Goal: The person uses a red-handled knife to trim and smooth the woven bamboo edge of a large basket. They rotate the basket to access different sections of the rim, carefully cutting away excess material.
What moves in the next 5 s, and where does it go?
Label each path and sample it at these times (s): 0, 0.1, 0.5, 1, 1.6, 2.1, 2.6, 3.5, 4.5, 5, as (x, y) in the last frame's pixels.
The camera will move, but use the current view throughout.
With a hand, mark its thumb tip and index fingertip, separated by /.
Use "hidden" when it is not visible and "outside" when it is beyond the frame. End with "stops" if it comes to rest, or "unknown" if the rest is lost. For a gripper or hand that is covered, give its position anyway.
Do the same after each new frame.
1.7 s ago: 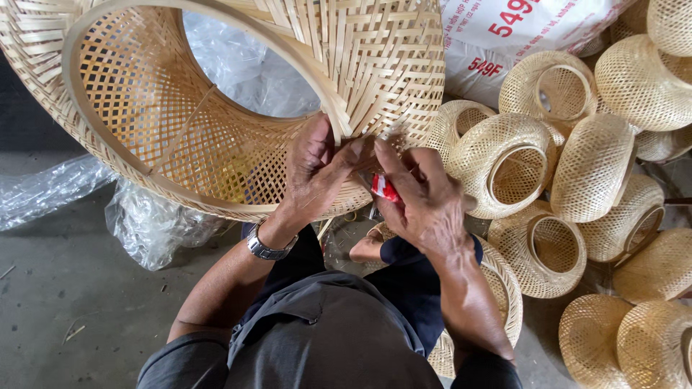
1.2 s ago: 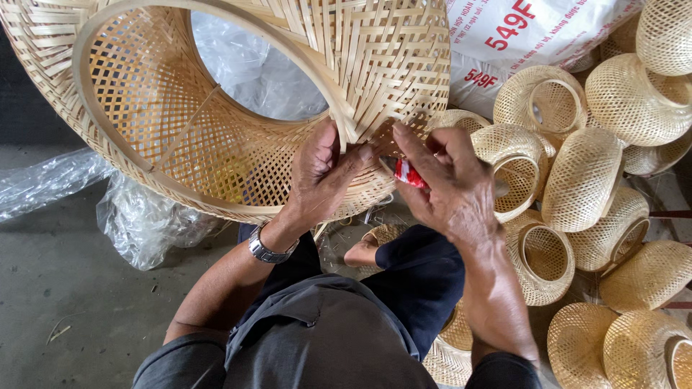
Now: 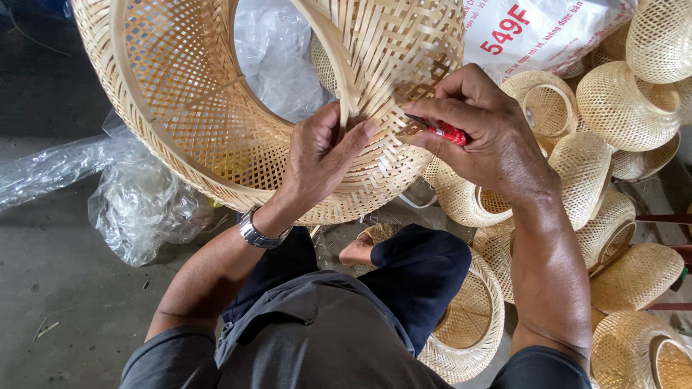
large woven bamboo basket: (259, 108) (260, 109) (255, 109) (253, 109) (253, 107) (249, 106) (249, 106) (253, 101) (246, 102) (250, 106)
knife with red-wrapped handle: (452, 134) (453, 136) (418, 157) (412, 160) (435, 156) (403, 145) (397, 148) (404, 139) (441, 159) (421, 146)
left hand: (369, 127)/(362, 136) (367, 125)/(362, 132) (367, 123)/(362, 121) (368, 124)/(360, 125) (365, 123)/(360, 125) (368, 122)/(358, 116) (369, 125)/(359, 125) (362, 134)/(357, 124) (372, 141)/(366, 119) (377, 142)/(367, 121)
right hand: (411, 151)/(408, 113) (412, 154)/(408, 114) (407, 166)/(383, 121) (415, 169)/(385, 118) (413, 160)/(429, 125) (394, 165)/(405, 124) (385, 163)/(394, 124) (396, 168)/(398, 122) (411, 150)/(414, 120) (404, 154)/(391, 128)

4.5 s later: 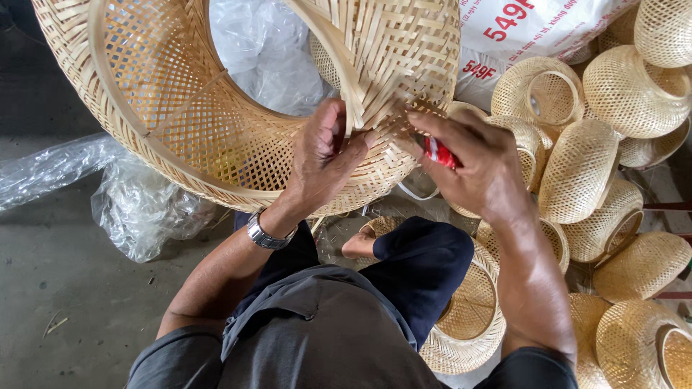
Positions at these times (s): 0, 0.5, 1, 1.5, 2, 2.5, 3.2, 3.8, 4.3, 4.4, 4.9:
knife with red-wrapped handle: (441, 153) (421, 141) (415, 134) (441, 129) (427, 157) (415, 161) (415, 151) (409, 146) (393, 167) (391, 170) (434, 157)
left hand: (370, 136)/(364, 113) (376, 136)/(365, 116) (372, 132)/(368, 117) (372, 136)/(365, 115) (367, 129)/(359, 122) (367, 128)/(361, 121) (364, 131)/(359, 117) (367, 138)/(360, 122) (356, 131)/(358, 117) (355, 132)/(357, 116) (360, 119)/(350, 119)
right hand: (410, 144)/(413, 114) (403, 149)/(390, 123) (391, 141)/(385, 123) (401, 140)/(394, 112) (424, 159)/(391, 119) (407, 177)/(383, 117) (404, 162)/(387, 117) (389, 150)/(386, 123) (410, 153)/(379, 121) (404, 165)/(379, 123) (400, 152)/(447, 93)

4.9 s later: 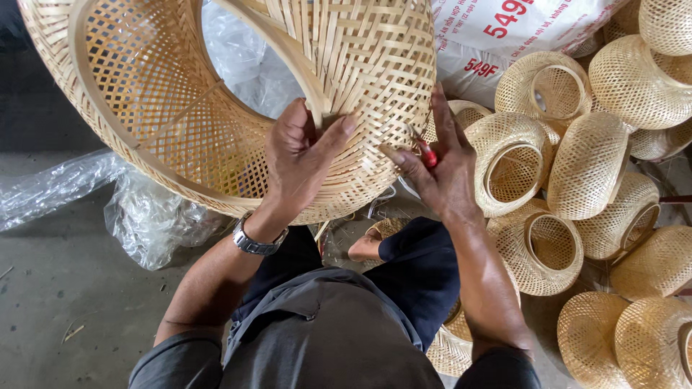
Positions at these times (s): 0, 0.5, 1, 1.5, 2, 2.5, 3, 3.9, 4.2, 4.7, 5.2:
large woven bamboo basket: (229, 99) (238, 98) (258, 102) (239, 95) (233, 103) (233, 104) (239, 103) (236, 105) (235, 105) (228, 107) (223, 108)
knife with red-wrapped handle: (428, 156) (431, 166) (437, 178) (401, 192) (400, 191) (404, 191) (437, 182) (398, 159) (395, 160) (395, 160) (391, 152)
left hand: (349, 122)/(339, 123) (351, 133)/(345, 126) (347, 99)/(345, 56) (369, 144)/(357, 82) (370, 151)/(370, 89) (359, 149)/(362, 93) (364, 150)/(362, 101) (372, 148)/(368, 99) stops
right hand: (392, 153)/(439, 90) (395, 163)/(438, 108) (403, 173)/(449, 124) (376, 185)/(412, 145) (374, 187)/(406, 145) (376, 187)/(410, 146) (428, 188)/(435, 171) (392, 166)/(411, 137) (386, 170)/(406, 140) (391, 171)/(397, 145) (391, 164)/(391, 144)

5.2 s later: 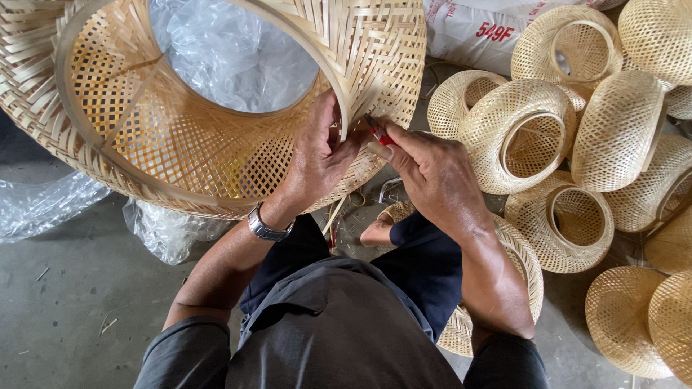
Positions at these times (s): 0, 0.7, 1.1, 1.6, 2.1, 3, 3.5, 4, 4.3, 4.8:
large woven bamboo basket: (205, 105) (205, 102) (209, 103) (206, 103) (202, 99) (207, 100) (209, 101) (210, 100) (220, 100) (218, 104)
knife with red-wrapped handle: (383, 136) (371, 140) (385, 129) (374, 132) (431, 145) (381, 154) (380, 152) (379, 149) (383, 145) (376, 143)
left hand: (363, 131)/(355, 82) (338, 131)/(343, 75) (352, 131)/(343, 70) (348, 125)/(347, 67) (331, 108)/(328, 94) (333, 111)/(329, 102) (334, 115)/(331, 99) (335, 121)/(333, 100) (336, 121)/(333, 106) (337, 131)/(329, 111)
right hand: (383, 150)/(382, 128) (378, 148)/(383, 117) (393, 138)/(382, 126) (397, 159)/(385, 120) (401, 142)/(426, 108) (379, 162)/(357, 114) (375, 159)/(359, 109) (366, 163)/(356, 110) (366, 160)/(354, 109) (364, 153)/(359, 120)

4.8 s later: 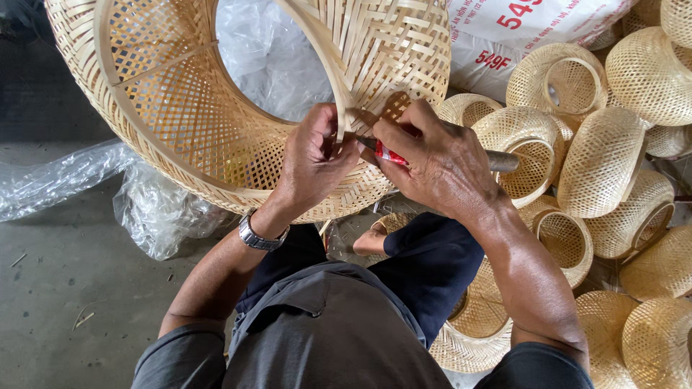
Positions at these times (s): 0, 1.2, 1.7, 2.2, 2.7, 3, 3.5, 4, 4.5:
knife with red-wrapped handle: (394, 153) (451, 152) (396, 175) (405, 149) (403, 147) (398, 149) (396, 148) (438, 156) (397, 175)
left hand: (356, 138)/(352, 118) (356, 135)/(350, 122) (360, 143)/(356, 122) (368, 145)/(362, 118) (372, 144)/(367, 122) (369, 143)/(367, 121) (369, 145)/(367, 118) (365, 142)/(363, 116) (368, 145)/(362, 122)
right hand: (381, 161)/(380, 130) (403, 146)/(428, 109) (384, 181)/(391, 129) (402, 161)/(415, 120) (398, 159)/(415, 130) (395, 165)/(411, 131) (399, 162)/(404, 140) (423, 152)/(442, 124) (388, 171)/(377, 139)

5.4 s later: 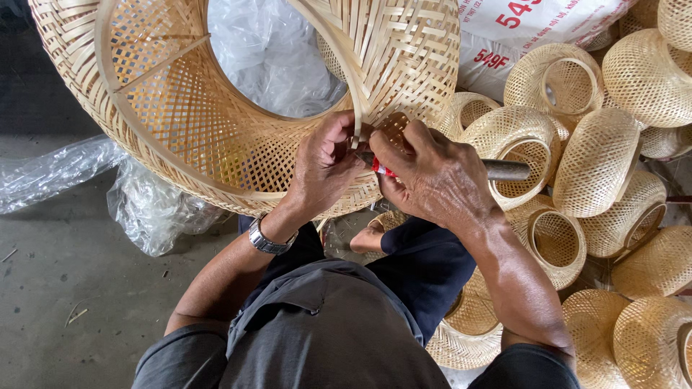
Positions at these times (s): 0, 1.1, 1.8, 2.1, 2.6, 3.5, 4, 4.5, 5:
large woven bamboo basket: (240, 99) (243, 97) (244, 94) (242, 94) (241, 93) (248, 108) (244, 118) stops
knife with red-wrapped handle: (387, 168) (441, 160) (395, 185) (392, 183) (426, 181) (440, 173) (424, 185) (424, 182) (405, 179)
left hand: (367, 150)/(367, 120) (376, 146)/(365, 115) (373, 146)/(368, 115) (367, 140)/(363, 113) (363, 143)/(357, 127) (386, 149)/(381, 91) (374, 161)/(369, 130) (378, 165)/(371, 140) (382, 169)/(372, 149)
right hand: (390, 174)/(378, 137) (417, 147)/(443, 107) (388, 176)/(393, 142) (380, 175)/(386, 135) (402, 161)/(410, 124) (408, 164)/(448, 121) (396, 177)/(433, 139) (431, 186)/(430, 163) (397, 183)/(416, 157)

